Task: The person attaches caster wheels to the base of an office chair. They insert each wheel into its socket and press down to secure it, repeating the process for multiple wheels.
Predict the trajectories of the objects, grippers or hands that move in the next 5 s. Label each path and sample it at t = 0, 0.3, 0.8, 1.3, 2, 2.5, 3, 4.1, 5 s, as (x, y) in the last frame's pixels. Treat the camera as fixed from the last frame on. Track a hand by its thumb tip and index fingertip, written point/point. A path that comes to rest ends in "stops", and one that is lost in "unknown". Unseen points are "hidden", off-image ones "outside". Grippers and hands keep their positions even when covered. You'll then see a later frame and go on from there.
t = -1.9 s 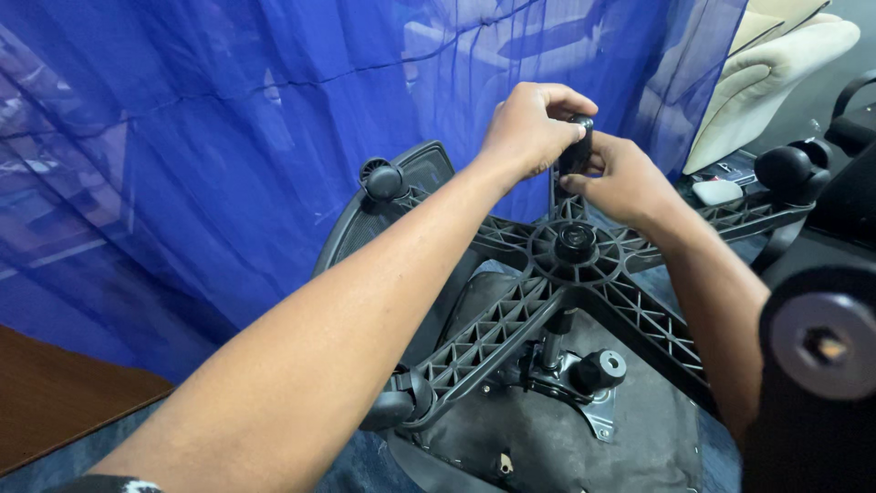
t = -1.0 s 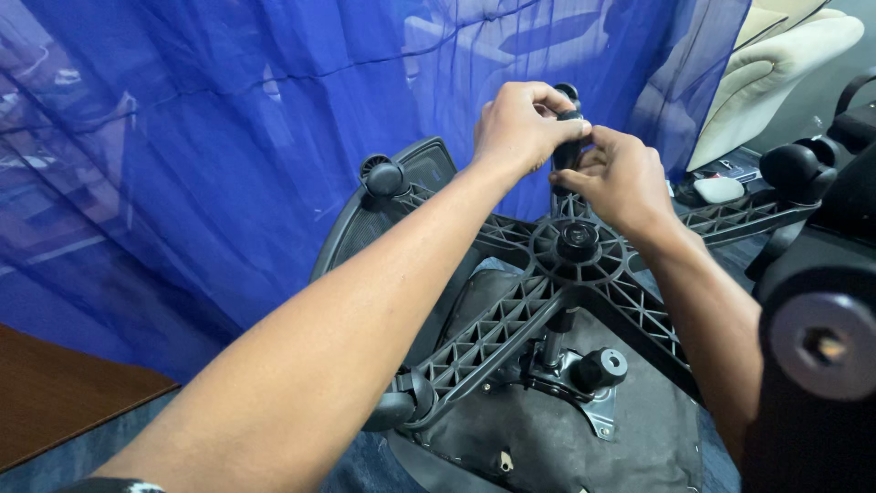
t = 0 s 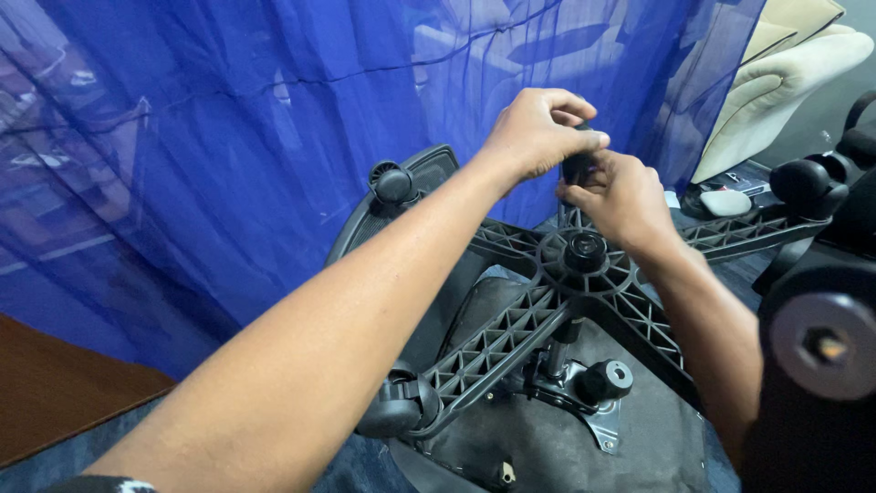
black-handled screwdriver: (578, 160) (576, 159) (576, 155) (574, 158) (580, 157) (617, 116) (586, 160) (489, 168) (480, 144)
left hand: (598, 143)/(589, 120) (588, 144)/(582, 124) (590, 136)/(578, 121) (595, 137)/(568, 125) (597, 142)/(583, 122) (589, 123)/(597, 90) (522, 213)/(538, 200) (454, 202)/(459, 197) (447, 183)/(467, 168)
right hand: (564, 195)/(582, 182) (565, 197)/(577, 173) (562, 192)/(585, 168) (562, 194)/(586, 180) (563, 193)/(593, 177) (580, 156)/(605, 126) (561, 170)/(575, 151) (493, 169)/(503, 146) (480, 136)/(486, 114)

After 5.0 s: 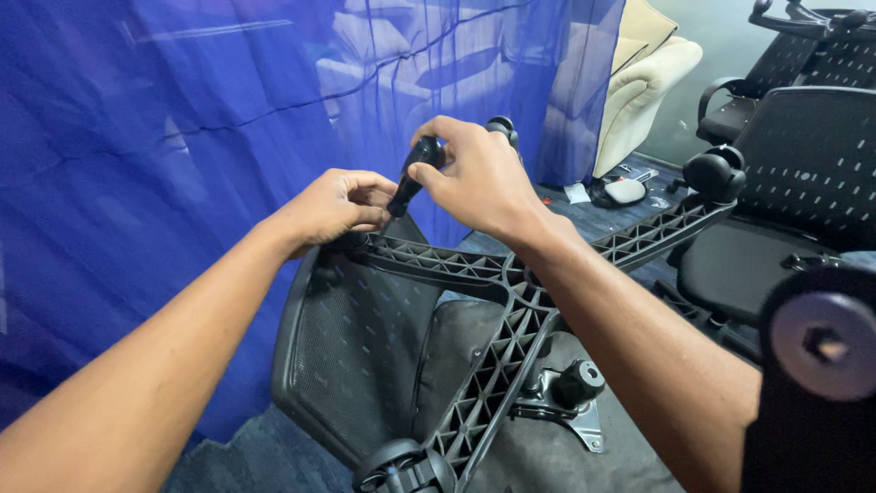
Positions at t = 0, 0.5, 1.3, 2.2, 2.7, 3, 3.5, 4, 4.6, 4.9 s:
black-handled screwdriver: (413, 175) (401, 179) (406, 184) (413, 187) (415, 195) (419, 193) (423, 194) (425, 196) (427, 192) (422, 198)
left hand: (385, 220)/(403, 201) (390, 227)/(389, 212) (414, 214)/(415, 185) (417, 213)/(412, 186) (418, 215)/(421, 187) (427, 219)/(420, 184) (433, 220)/(411, 191) (429, 225)/(427, 192) (425, 216)/(417, 192) (425, 226)/(407, 205)
right hand: (416, 170)/(417, 145) (397, 176)/(406, 157) (398, 163)/(429, 155) (416, 186)/(427, 163) (419, 198)/(429, 175) (418, 175)/(457, 207) (419, 173)/(466, 200) (426, 178)/(456, 205) (418, 203)/(442, 181) (425, 184)/(460, 203)

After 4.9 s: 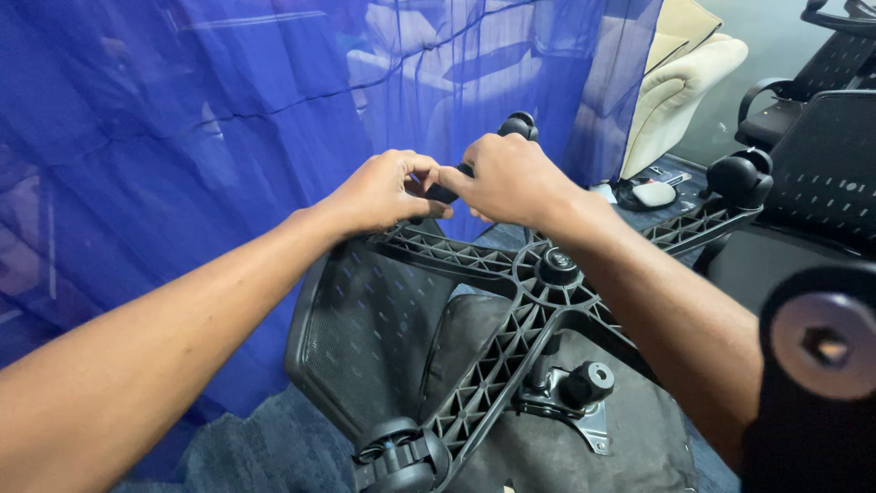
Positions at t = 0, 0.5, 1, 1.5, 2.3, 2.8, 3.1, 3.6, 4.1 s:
black-handled screwdriver: (442, 190) (442, 191) (450, 193) (449, 184) (427, 183) (428, 186) (423, 179) (431, 186) (429, 191)
left hand: (444, 218)/(427, 197) (444, 214)/(424, 196) (447, 215)/(439, 190) (447, 218)/(428, 183) (430, 215)/(407, 182) (433, 214)/(424, 180) (440, 215)/(421, 184) stops
right hand: (446, 177)/(479, 197) (451, 174)/(480, 201) (449, 182)/(481, 190) (440, 195)/(468, 181) (431, 194)/(435, 166) (413, 166)/(459, 171) (422, 184)/(456, 170) (429, 156)/(476, 196) (432, 166)/(473, 209)

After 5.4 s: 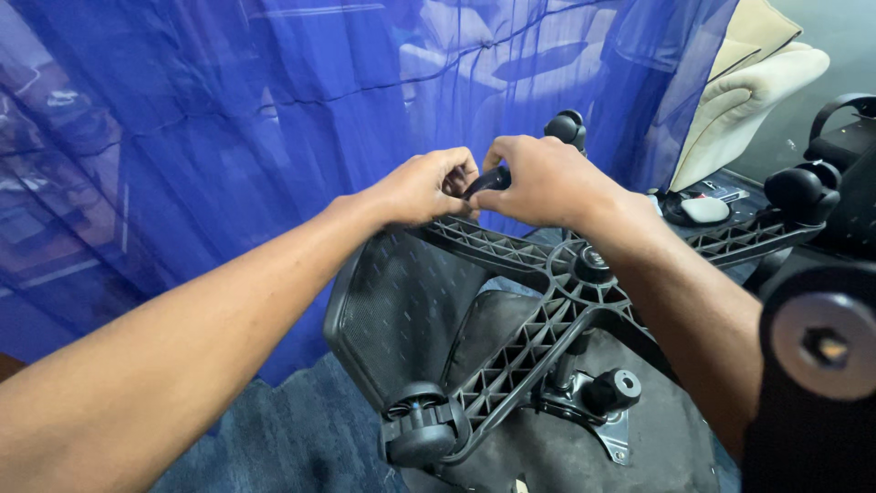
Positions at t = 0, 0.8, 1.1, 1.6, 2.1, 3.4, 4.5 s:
black-handled screwdriver: (483, 185) (477, 195) (477, 192) (483, 189) (477, 187) (510, 208) (480, 194)
left hand: (473, 210)/(468, 189) (477, 220)/(465, 190) (477, 213)/(474, 194) (482, 211)/(477, 188) (483, 211)/(476, 190) (496, 229)/(489, 201) (482, 219)/(466, 188)
right hand: (472, 200)/(493, 163) (485, 183)/(519, 219) (478, 190)/(510, 188) (490, 188)/(511, 195) (496, 194)/(494, 190) (528, 227)/(510, 191) (491, 184)/(518, 220)

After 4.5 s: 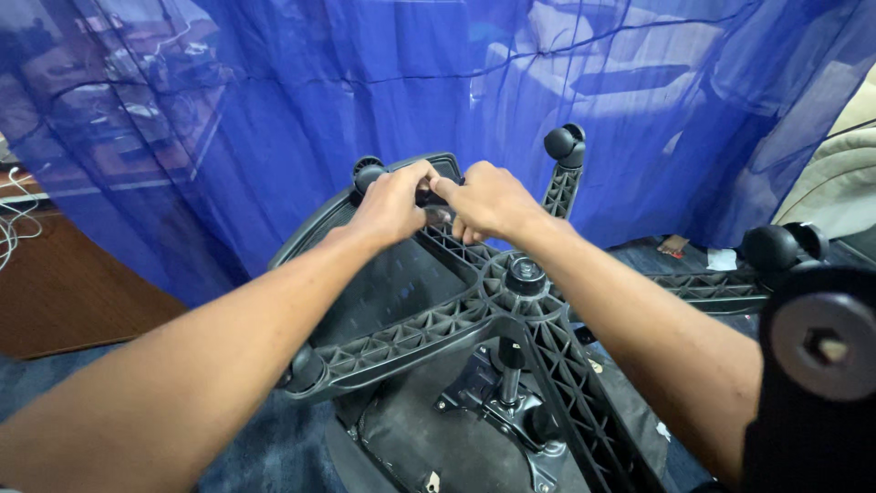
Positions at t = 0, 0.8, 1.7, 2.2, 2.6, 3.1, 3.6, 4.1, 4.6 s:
black-handled screwdriver: (435, 196) (424, 212) (446, 219) (435, 221) (441, 221) (434, 219) (431, 220) (439, 214) (446, 224)
left hand: (438, 219)/(429, 188) (422, 230)/(434, 200) (428, 235)/(433, 209) (427, 234)/(434, 211) (427, 237)/(435, 216) (426, 238)/(431, 220) (417, 226)/(423, 202) (424, 228)/(435, 204) (425, 238)/(437, 211)
right hand: (437, 187)/(466, 226) (428, 206)/(445, 234) (447, 193)/(439, 237) (443, 208)/(452, 245) (450, 238)/(467, 213) (443, 229)/(470, 238) (436, 199)/(457, 234) (447, 181)/(447, 232) (439, 203)/(444, 245)

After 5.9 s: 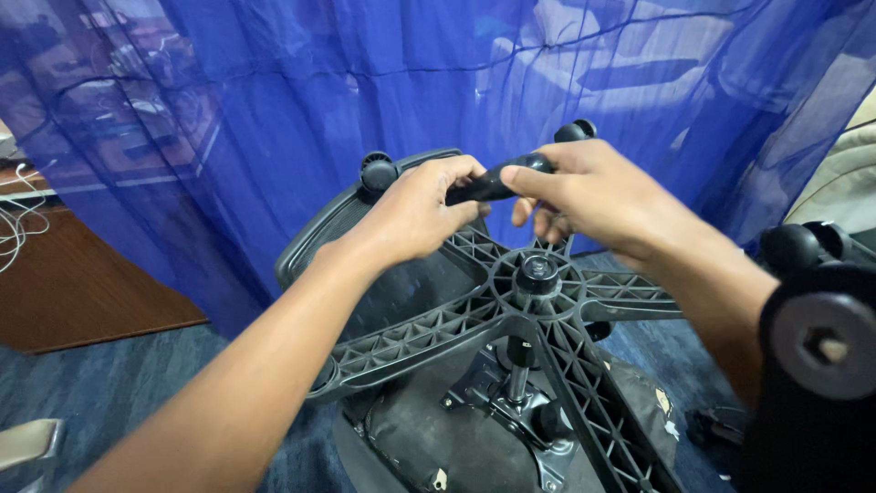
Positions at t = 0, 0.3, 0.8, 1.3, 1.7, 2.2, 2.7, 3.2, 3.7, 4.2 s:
black-handled screwdriver: (493, 182) (509, 227) (543, 202) (576, 151) (590, 140) (558, 161) (545, 188) (558, 190) stops
left hand: (482, 215)/(482, 197) (504, 268)/(506, 252) (542, 248)/(551, 223) (585, 193)/(579, 175) (589, 212)/(574, 204) (554, 226)/(540, 212) (559, 211)/(546, 199) (572, 210)/(539, 189) (574, 203)/(545, 184) (586, 206)/(552, 175)
right hand: (506, 176)/(503, 199) (518, 242)/(508, 238) (545, 203)/(558, 197) (580, 130)/(586, 124) (597, 105)/(605, 95) (561, 132)/(571, 117) (539, 170)/(551, 143) (545, 168)/(554, 154) (549, 166)/(582, 156) (546, 164)/(569, 156)

